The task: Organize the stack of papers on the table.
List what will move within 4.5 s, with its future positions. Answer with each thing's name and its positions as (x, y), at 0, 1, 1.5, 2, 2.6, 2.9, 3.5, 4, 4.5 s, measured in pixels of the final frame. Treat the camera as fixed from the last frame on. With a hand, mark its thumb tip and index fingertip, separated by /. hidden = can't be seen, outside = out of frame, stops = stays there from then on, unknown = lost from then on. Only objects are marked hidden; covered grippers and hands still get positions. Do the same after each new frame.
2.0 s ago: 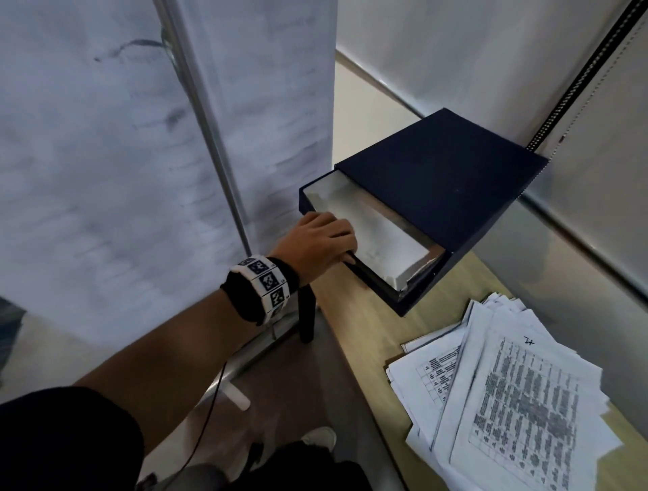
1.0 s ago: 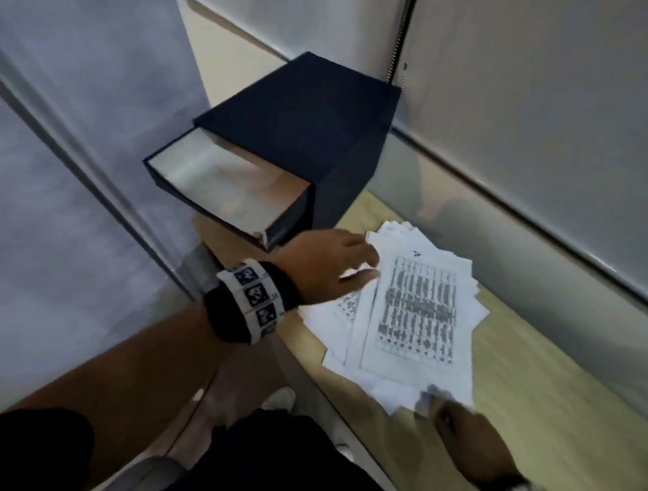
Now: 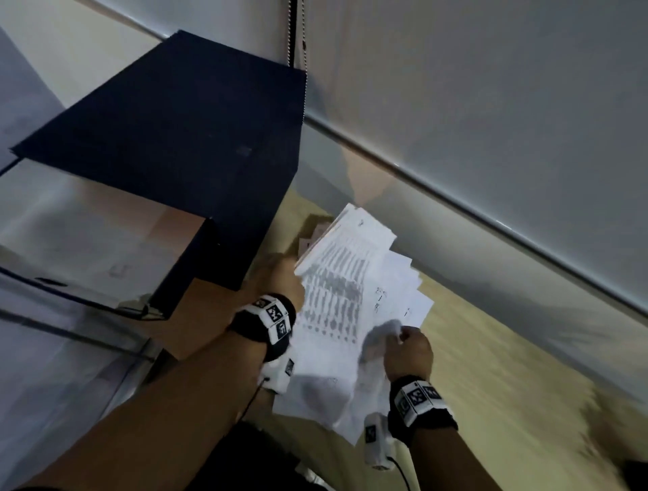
stack of printed papers: (344, 314) (339, 309) (355, 304) (328, 294) (331, 302) (319, 311) (338, 314) (389, 228) (364, 263)
left hand: (298, 275)/(299, 267) (281, 272)/(271, 255) (292, 286)/(287, 284) (281, 251)/(273, 236) (277, 264)/(263, 249) (277, 282)/(259, 263) (301, 288)/(295, 283) (327, 244)/(319, 210) (322, 249)/(308, 255)
right hand: (390, 330)/(396, 332) (433, 310)/(439, 315) (403, 299)/(410, 307) (353, 319)/(403, 315) (412, 319)/(424, 323) (485, 283)/(510, 289) (375, 314)/(385, 309) (422, 252)/(443, 243) (380, 290)/(414, 287)

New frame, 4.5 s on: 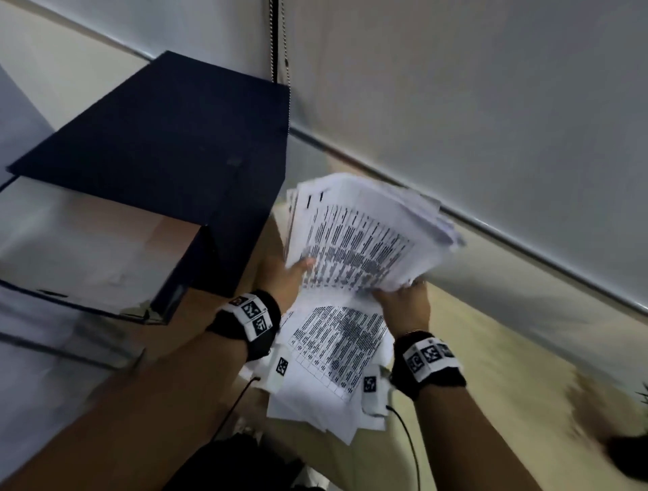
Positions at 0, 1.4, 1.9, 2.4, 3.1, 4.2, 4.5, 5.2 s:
stack of printed papers: (354, 263) (309, 321) (325, 317) (309, 242) (298, 228) (312, 325) (343, 314) (342, 303)
left hand: (314, 251)/(301, 258) (289, 306)/(271, 292) (288, 293)/(275, 296) (273, 234)/(260, 210) (267, 230)/(254, 204) (290, 305)/(278, 293) (271, 288)/(278, 299) (310, 295)/(291, 273)
right hand: (370, 288)/(402, 284) (476, 256)/(488, 266) (366, 320)/(371, 319) (338, 311)/(394, 312) (344, 309)/(364, 315) (452, 251)/(472, 234) (374, 303)/(390, 299) (360, 309)/(391, 304)

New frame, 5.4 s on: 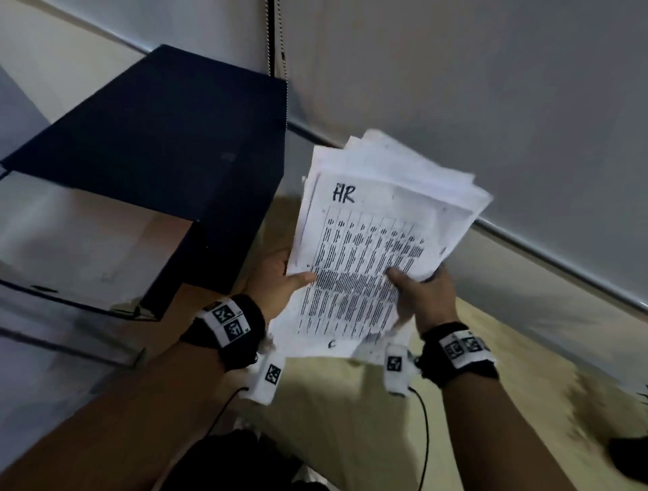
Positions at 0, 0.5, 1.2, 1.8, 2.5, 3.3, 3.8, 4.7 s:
stack of printed papers: (364, 253) (367, 252) (360, 258) (361, 255) (362, 254) (357, 264) stops
left hand: (314, 271)/(316, 257) (336, 259)/(322, 228) (332, 243)/(327, 229) (311, 190)/(314, 187) (304, 173)/(312, 171) (332, 246)/(320, 221) (333, 256)/(318, 233) (329, 250)/(322, 236)
right hand: (390, 272)/(406, 258) (400, 253)/(433, 230) (421, 222)/(462, 186) (439, 219)/(438, 218) (448, 227)/(445, 212) (397, 264)/(416, 241) (407, 258)/(430, 244) (389, 276)/(404, 261)

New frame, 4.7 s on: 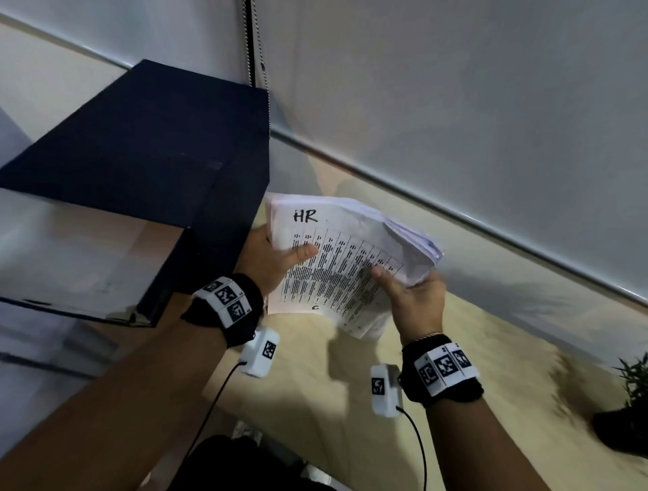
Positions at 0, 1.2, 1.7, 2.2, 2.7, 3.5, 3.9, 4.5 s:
stack of printed papers: (342, 263) (346, 274) (344, 267) (342, 267) (342, 283) (397, 228) (354, 252) (368, 259)
left hand: (317, 249)/(310, 236) (293, 256)/(282, 238) (295, 232)/(291, 229) (283, 226)/(292, 223) (309, 261)/(306, 250) (340, 225)/(336, 215) (329, 262)/(308, 234) (336, 240)/(318, 220)
right hand: (375, 270)/(388, 256) (424, 284)/(440, 270) (427, 270)/(425, 259) (407, 275)/(415, 263) (402, 285)/(408, 276) (425, 248)/(443, 234) (387, 275)/(406, 261) (433, 237)/(445, 232)

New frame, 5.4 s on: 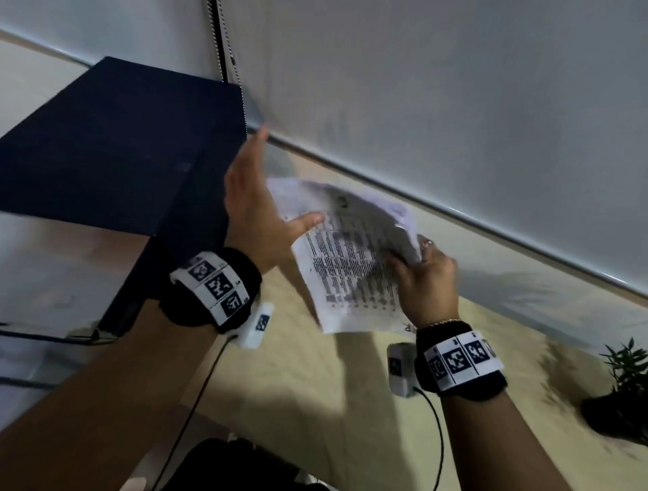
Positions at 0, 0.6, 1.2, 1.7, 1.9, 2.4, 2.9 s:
stack of printed papers: (349, 255) (350, 253) (332, 273) (323, 304) (309, 330) (310, 329) (341, 245)
left hand: (323, 216)/(282, 144) (283, 228)/(280, 215) (280, 269)/(270, 258) (265, 285)/(253, 273) (254, 303)/(229, 298) (254, 304)/(242, 307) (249, 250)/(242, 238)
right hand: (386, 250)/(396, 251) (419, 270)/(429, 261) (382, 303)/(384, 304) (379, 310)/(397, 302) (375, 336)/(382, 332) (386, 342)/(389, 329) (404, 290)/(408, 281)

